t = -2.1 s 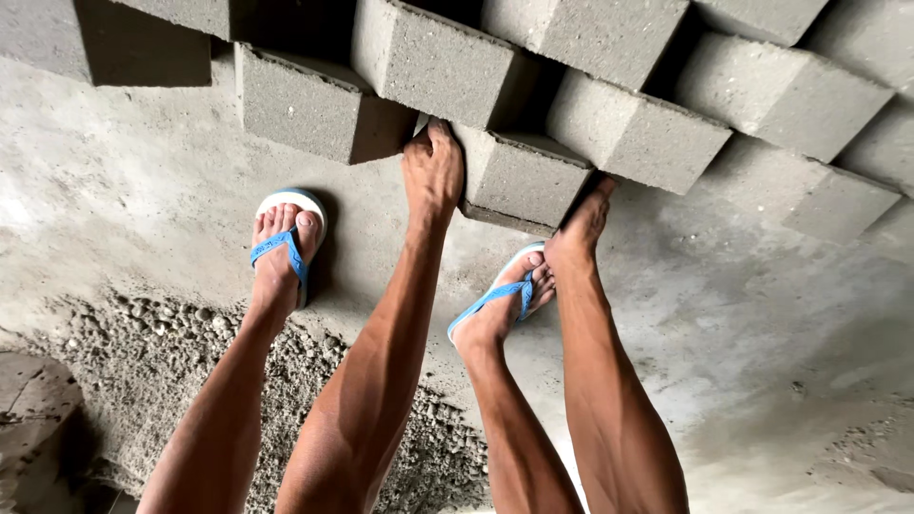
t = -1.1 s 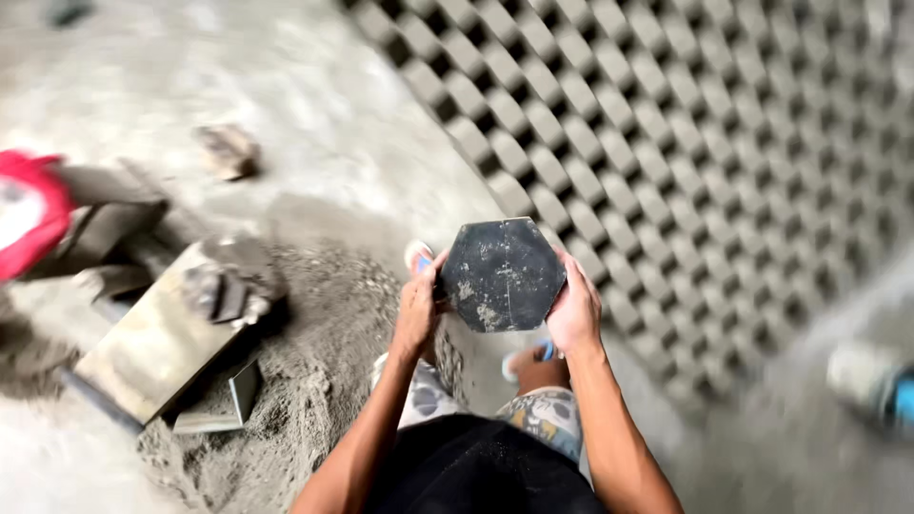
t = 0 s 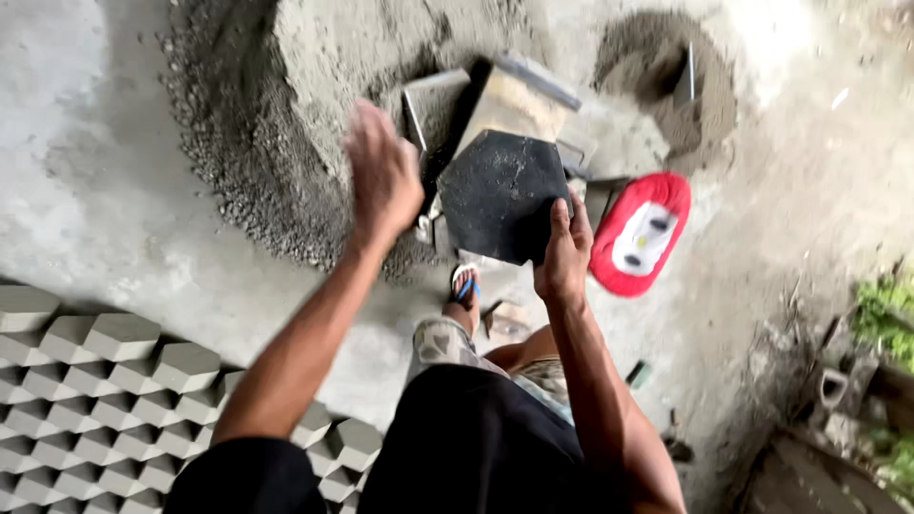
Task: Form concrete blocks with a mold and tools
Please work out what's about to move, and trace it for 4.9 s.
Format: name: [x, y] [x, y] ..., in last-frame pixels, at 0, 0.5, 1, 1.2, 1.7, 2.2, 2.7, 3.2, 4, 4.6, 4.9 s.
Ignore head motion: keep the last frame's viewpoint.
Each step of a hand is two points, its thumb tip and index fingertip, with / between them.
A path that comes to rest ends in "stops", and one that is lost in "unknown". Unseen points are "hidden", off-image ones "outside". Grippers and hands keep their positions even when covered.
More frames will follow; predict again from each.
black hexagonal base plate: [503, 196] [461, 115] [524, 134] [498, 155] stops
square steel mold with handles: hidden hidden [555, 144] [555, 144] [555, 144] [532, 155] [489, 136] [498, 148] stops
metal scraper plate: [416, 121] [416, 121] [416, 121] [416, 121] [416, 121] [416, 121] [416, 121] [416, 121] [413, 118] [290, 159] [318, 150]
metal scraper plate: [437, 86] [437, 86] [437, 86] [437, 86] [437, 86] [437, 86] [437, 86] [437, 86] [431, 83] outside [373, 51]
left hand: [420, 150]/[394, 114] [527, 104]/[516, 76] [511, 162]/[514, 167] [508, 175]/[509, 177] [541, 251]/[549, 253] [499, 222]/[505, 219] [470, 173]/[453, 178] [483, 178]/[460, 185] [421, 131]/[401, 136] [286, 155]/[293, 166] [326, 145]/[337, 160]
right hand: [563, 192]/[563, 178] [538, 89]/[538, 78] [533, 109]/[527, 109] [517, 131]/[515, 130] [589, 166]/[588, 167] [567, 91]/[569, 108] [513, 79]/[517, 95] [518, 84]/[514, 94] [447, 71]/[444, 62] outside [398, 48]/[398, 45]

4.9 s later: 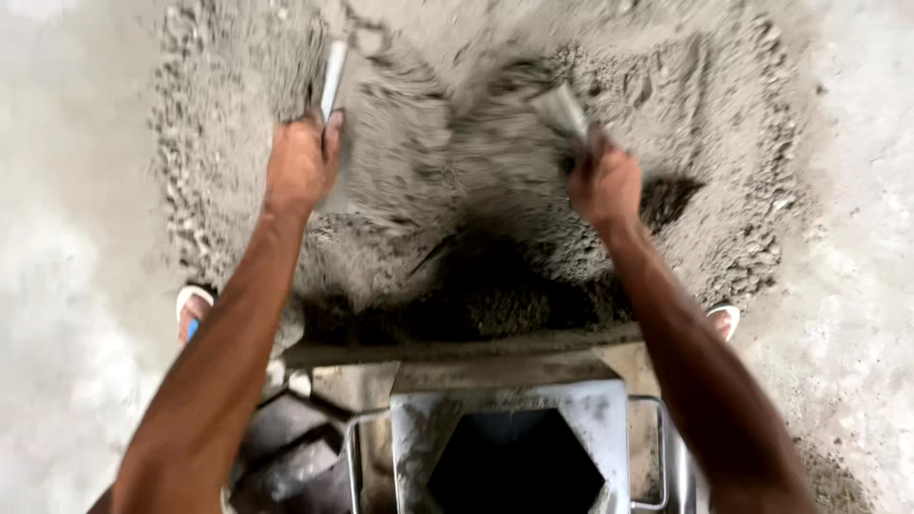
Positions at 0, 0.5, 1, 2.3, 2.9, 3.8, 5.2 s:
metal scraper plate: [331, 107] [411, 223] [408, 226] [443, 456] [468, 457] [434, 213] [478, 258]
metal scraper plate: [564, 117] [543, 207] [622, 193] outside [532, 503] [603, 183] [576, 230]
left hand: [333, 114]/[325, 149] [409, 236]/[414, 248] [416, 273]/[416, 281] outside/[450, 456] outside/[430, 451] [415, 259]/[407, 230] outside
right hand: [595, 154]/[602, 152] [534, 228]/[532, 236] [608, 235]/[615, 220] outside/[619, 507] [606, 489]/outside [626, 192]/[630, 177] outside

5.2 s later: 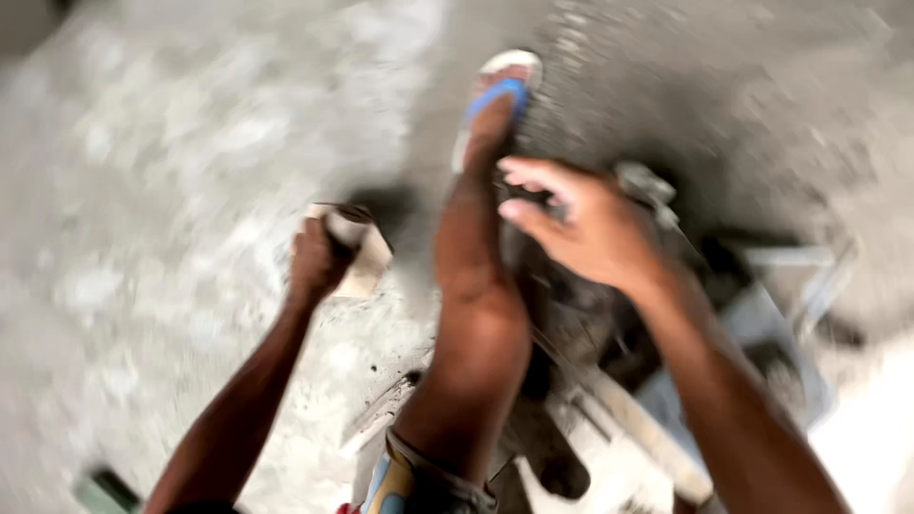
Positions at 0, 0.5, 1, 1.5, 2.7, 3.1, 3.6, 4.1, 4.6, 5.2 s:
wooden hexagonal tamper: [347, 250] [791, 407] [764, 414] [769, 421] [770, 407] [749, 412] [755, 416] [512, 210] [377, 253] hidden
steel pipe: hidden [764, 470] [758, 458] outside [765, 479] [783, 498] [794, 435] stops
left hand: [360, 251]/[334, 224] [855, 468]/[873, 409] [789, 487]/[805, 417] [746, 438]/[806, 382] [712, 391]/[759, 367] [738, 439]/[787, 397] [738, 447]/[794, 411] [515, 159]/[491, 115] [427, 176]/[400, 148] outside
right hand: [517, 210]/[510, 171] [788, 460]/[811, 462] [778, 456]/[783, 459] outside outside/[786, 508] [853, 512]/outside [787, 476]/[845, 452] [569, 194]/[578, 109] [650, 265]/[645, 230] outside

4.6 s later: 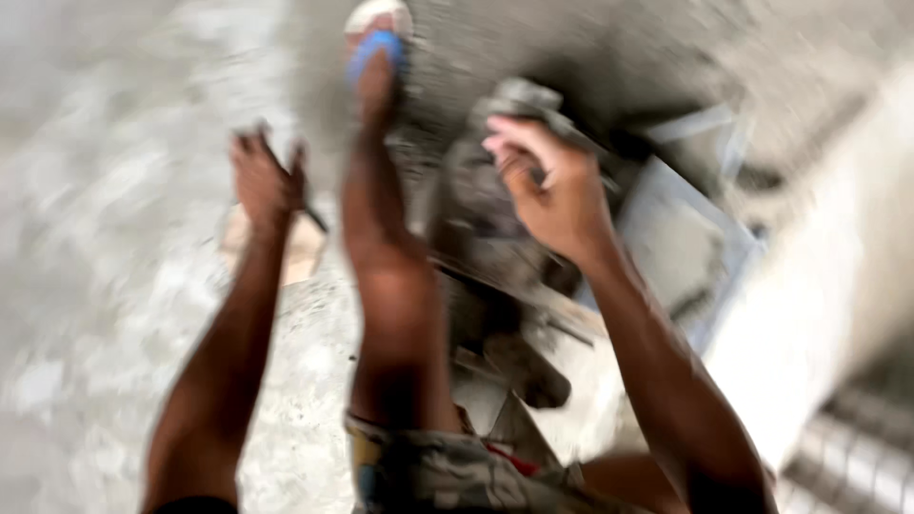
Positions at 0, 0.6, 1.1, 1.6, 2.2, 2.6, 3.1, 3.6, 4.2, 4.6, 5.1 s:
wide metal scraper plate: hidden outside outside [513, 467] [745, 513] [711, 317] [738, 210] [657, 327] [791, 246] [752, 305] [661, 260]
wooden hexagonal tamper: [274, 240] hidden hidden hidden hidden [365, 267] stops
left hand: [303, 147]/[262, 128] [844, 504]/[852, 495] outside outside [879, 495]/[876, 480] [736, 259]/[749, 219] [700, 261]/[700, 210] [673, 242]/[683, 191] [705, 250]/[719, 204] [693, 258]/[712, 213] [689, 228]/[713, 182]
right hand: [503, 156]/[482, 123] outside outside [570, 499]/[563, 491] outside [743, 364]/[739, 369] [823, 221]/[819, 204] [703, 333]/[731, 309] [836, 250]/[840, 268] [792, 322]/[812, 322] [701, 276]/[738, 268]

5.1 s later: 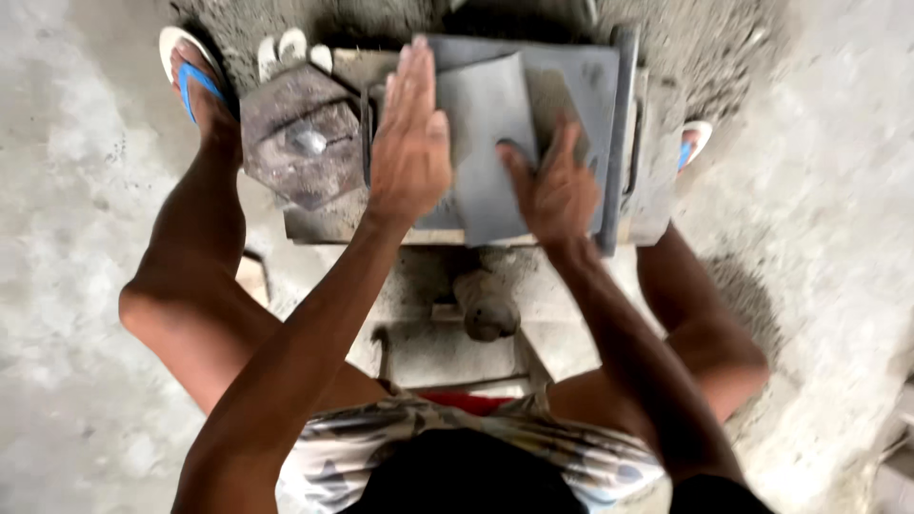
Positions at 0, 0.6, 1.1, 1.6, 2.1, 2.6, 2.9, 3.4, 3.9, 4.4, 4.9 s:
wide metal scraper plate: [493, 147] [623, 132] [568, 162] [720, 104] [801, 409] [751, 398] stops
metal hexagonal press plate with handle: [303, 137] [303, 137] [303, 137] [303, 137] [303, 137] [303, 137] [325, 145] [299, 145] [511, 155] [507, 153] [519, 154]
steel pipe: [618, 140] [618, 140] [618, 140] [618, 140] [618, 140] [618, 140] [618, 140] [618, 140] [614, 148] [615, 149] [749, 151]
left hand: [433, 110]/[425, 48] [483, 127]/[480, 74] [507, 129]/[491, 74] [810, 41]/outside [850, 375]/[846, 369] [593, 71]/[575, 64] [350, 153]/[307, 113] [335, 155]/[299, 123] [545, 185]/[540, 139] [559, 179]/[537, 137] [569, 176]/[556, 117]
right hand: [503, 148]/[564, 112] [664, 124]/[677, 127] [573, 193]/[575, 189] [733, 167]/[741, 154] [787, 430]/[835, 426] [713, 179]/[727, 158] [420, 158]/[406, 120] [585, 198]/[580, 176] [643, 191]/[642, 185] [651, 189]/[650, 173] [759, 156]/[738, 127]

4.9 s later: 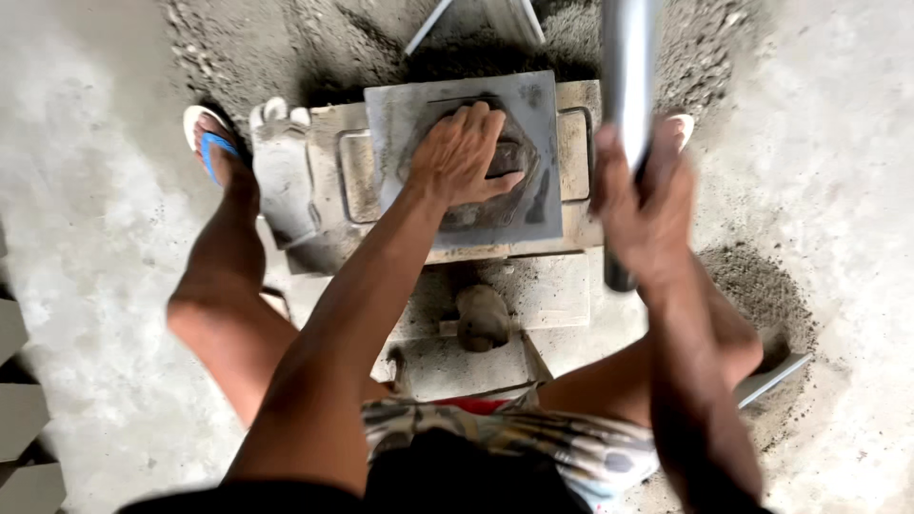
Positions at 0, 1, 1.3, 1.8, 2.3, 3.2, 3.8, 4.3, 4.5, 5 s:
square steel mold with handles: [466, 163] [466, 163] [466, 163] [466, 163] [466, 163] [460, 177] [473, 232] [471, 179] [492, 273] [496, 326]
metal hexagonal press plate with handle: [478, 164] [470, 155] [474, 160] [470, 161] [473, 159] [465, 180] [480, 245] [469, 178] [489, 291] [512, 393]
steel pipe: [626, 143] [493, 198] [464, 231] [493, 253] [478, 241] [614, 109] [566, 103] stops
left hand: [516, 180]/[494, 128] [468, 234]/[412, 134] [466, 243]/[412, 139] [469, 240]/[411, 139] [475, 234]/[409, 141] [348, 129]/[346, 139] [352, 214]/[364, 241] [362, 114]/[357, 119] [405, 193]/[391, 195] [405, 296]/[406, 315]
right hand: [617, 149]/[605, 124] [485, 210]/[485, 181] [448, 213]/[471, 237] [483, 247]/[488, 282] [462, 208]/[473, 253] [598, 151]/[623, 159] [579, 150]/[569, 162] [590, 191]/[584, 190] [605, 281]/[590, 291] [575, 289]/[548, 303]

